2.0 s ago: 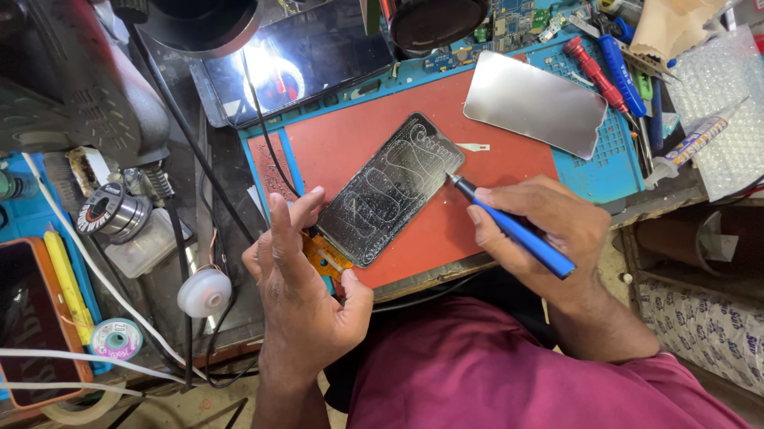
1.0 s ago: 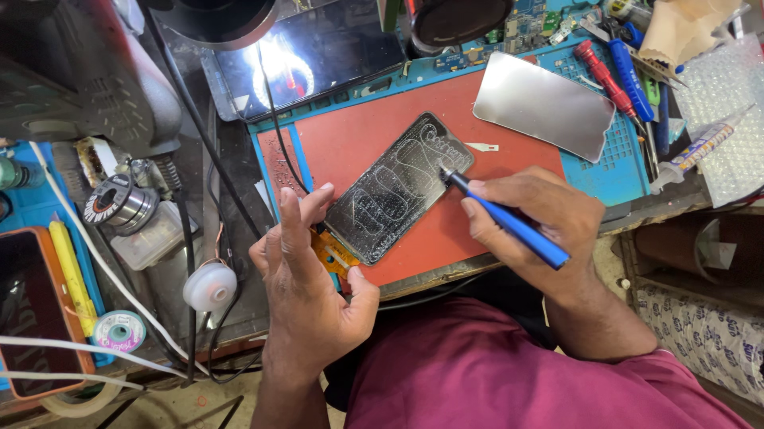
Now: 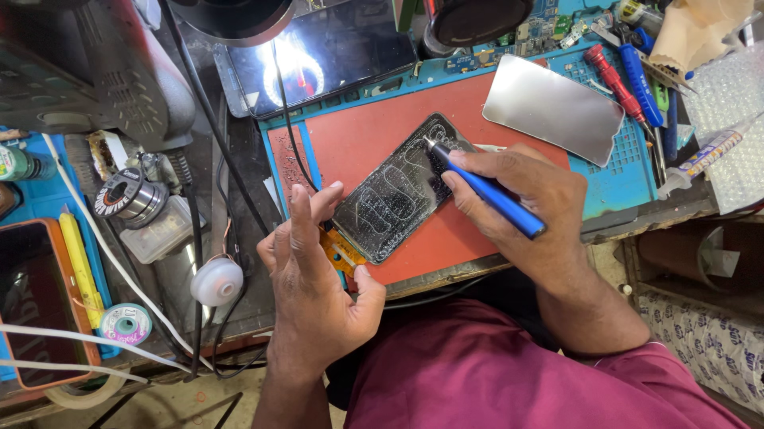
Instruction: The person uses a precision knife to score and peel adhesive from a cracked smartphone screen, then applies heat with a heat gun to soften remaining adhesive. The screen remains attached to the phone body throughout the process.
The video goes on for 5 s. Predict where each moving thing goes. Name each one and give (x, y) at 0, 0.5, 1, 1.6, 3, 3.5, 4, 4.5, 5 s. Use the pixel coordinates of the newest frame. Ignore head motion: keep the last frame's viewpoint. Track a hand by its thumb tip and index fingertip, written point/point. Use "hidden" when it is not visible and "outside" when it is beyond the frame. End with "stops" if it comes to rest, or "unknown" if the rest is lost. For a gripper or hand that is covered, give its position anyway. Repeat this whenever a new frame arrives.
blue pen-shaped precision tool: (487, 189) (486, 193) (495, 202) (510, 225) (480, 224) (462, 210) (468, 223) (483, 238) (489, 263)
right hand: (452, 182)/(459, 153) (451, 183)/(459, 157) (458, 191)/(467, 166) (476, 216)/(482, 191) (448, 214)/(450, 190) (427, 204)/(430, 178) (435, 216)/(438, 191) (451, 230)/(455, 205) (455, 259)/(458, 233)

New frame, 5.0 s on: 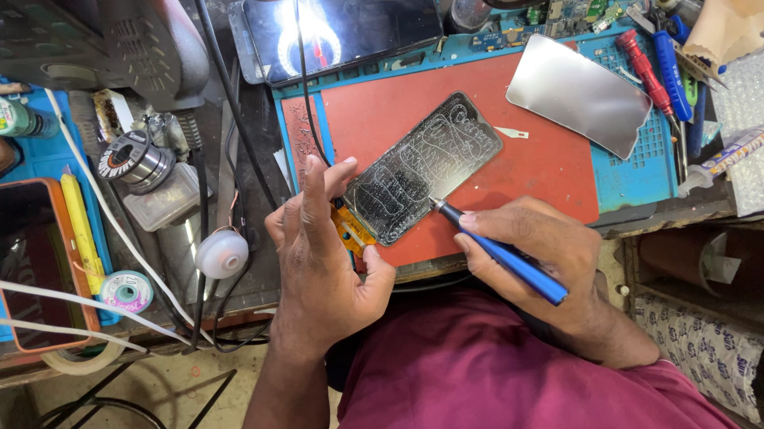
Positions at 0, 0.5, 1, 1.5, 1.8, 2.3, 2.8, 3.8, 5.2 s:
blue pen-shaped precision tool: (499, 251) (492, 243) (483, 241) (475, 229) (470, 221) (455, 216) (457, 223) (478, 247) (469, 257)
right hand: (464, 246)/(469, 219) (459, 230)/(467, 207) (449, 231)/(457, 207) (441, 221)/(446, 196) (437, 212)/(442, 186) (421, 209)/(422, 183) (424, 217)/(426, 188) (446, 241)/(452, 215) (439, 249)/(443, 224)

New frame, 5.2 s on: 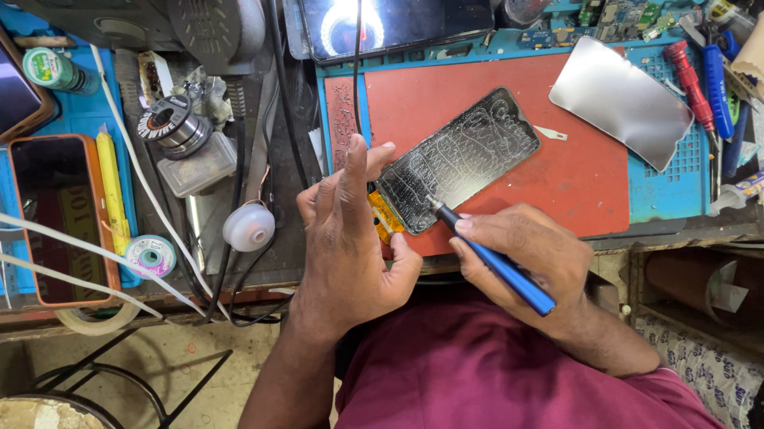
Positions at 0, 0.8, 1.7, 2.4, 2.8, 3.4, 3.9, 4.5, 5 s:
blue pen-shaped precision tool: (491, 255) (478, 246) (468, 230) (455, 228) (462, 230) (469, 243) (476, 248) (487, 255) (502, 268)
right hand: (459, 245)/(468, 220) (446, 236)/(452, 209) (434, 224)/(440, 194) (422, 226)/(426, 195) (432, 225)/(436, 196) (437, 238)/(443, 209) (446, 239)/(449, 212) (454, 245)/(461, 220) (467, 258)/(474, 234)

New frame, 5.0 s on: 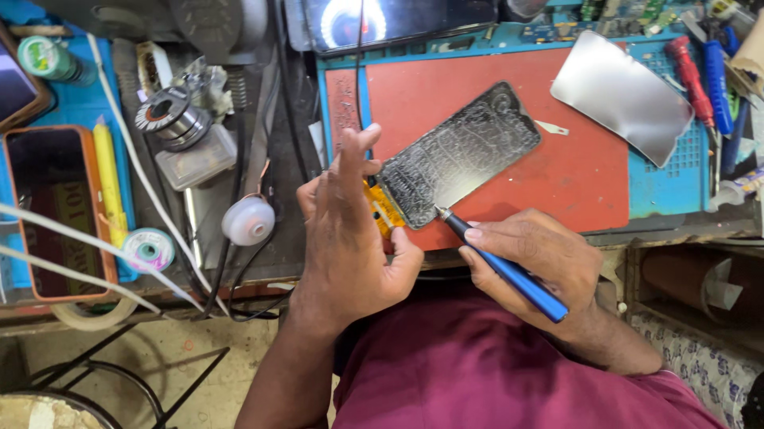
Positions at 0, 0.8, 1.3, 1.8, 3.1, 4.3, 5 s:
blue pen-shaped precision tool: (501, 263) (481, 261) (463, 225) (452, 226) (475, 255) (492, 272) (532, 259)
right hand: (466, 254)/(474, 229) (448, 253)/(451, 229) (430, 223)/(433, 191) (417, 229)/(421, 192) (441, 246)/(445, 219) (460, 258)/(462, 240) (492, 255)/(501, 225)

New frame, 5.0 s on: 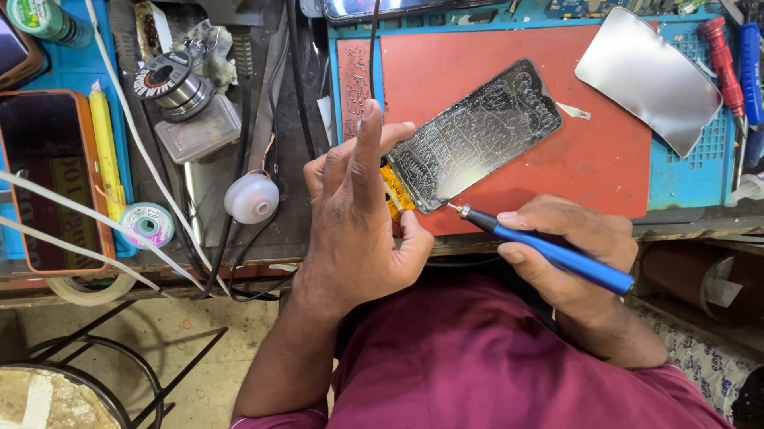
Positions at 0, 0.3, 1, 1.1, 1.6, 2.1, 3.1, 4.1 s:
blue pen-shaped precision tool: (542, 248) (530, 248) (522, 249) (525, 247) (542, 236) (561, 225) (605, 194) (577, 209)
left hand: (405, 219)/(366, 109) (402, 218)/(361, 107) (401, 220)/(364, 109) (400, 219)/(363, 108) (398, 222)/(356, 111) (394, 220)/(353, 110) (386, 222)/(345, 110) (384, 219)/(345, 112)
right hand: (500, 242)/(512, 212) (494, 253)/(499, 223) (486, 249)/(489, 221) (490, 248)/(492, 216) (505, 234)/(514, 204) (528, 220)/(537, 192) (568, 182)/(589, 161) (541, 197)/(563, 176)

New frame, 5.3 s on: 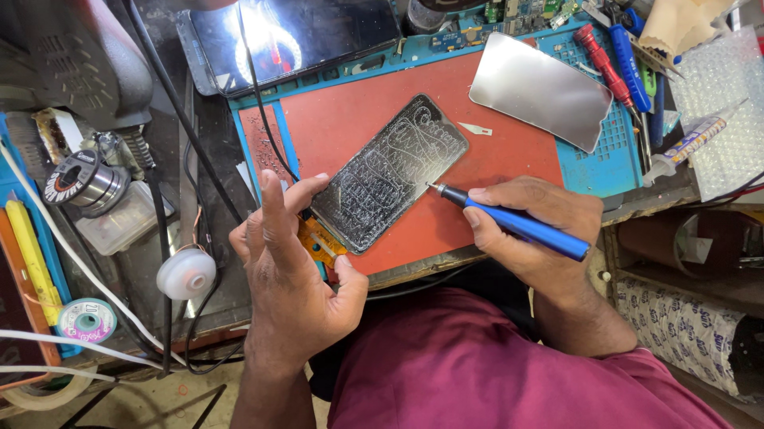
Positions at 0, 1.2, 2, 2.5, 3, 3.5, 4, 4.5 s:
blue pen-shaped precision tool: (510, 220) (518, 213) (526, 206) (534, 196) (533, 190) (524, 187) (517, 181) (511, 179)
left hand: (338, 262)/(265, 174) (340, 261)/(263, 170) (339, 260)/(266, 171) (336, 263)/(268, 173) (337, 260)/(268, 173) (337, 261)/(277, 173) (341, 266)/(344, 196) (341, 267)/(346, 195)
right hand: (471, 211)/(481, 191) (479, 205)/(491, 185) (487, 195)/(500, 175) (494, 184)/(506, 166) (497, 182)/(508, 161) (491, 180)/(502, 157) (485, 176)/(498, 148) (481, 175)/(492, 146)

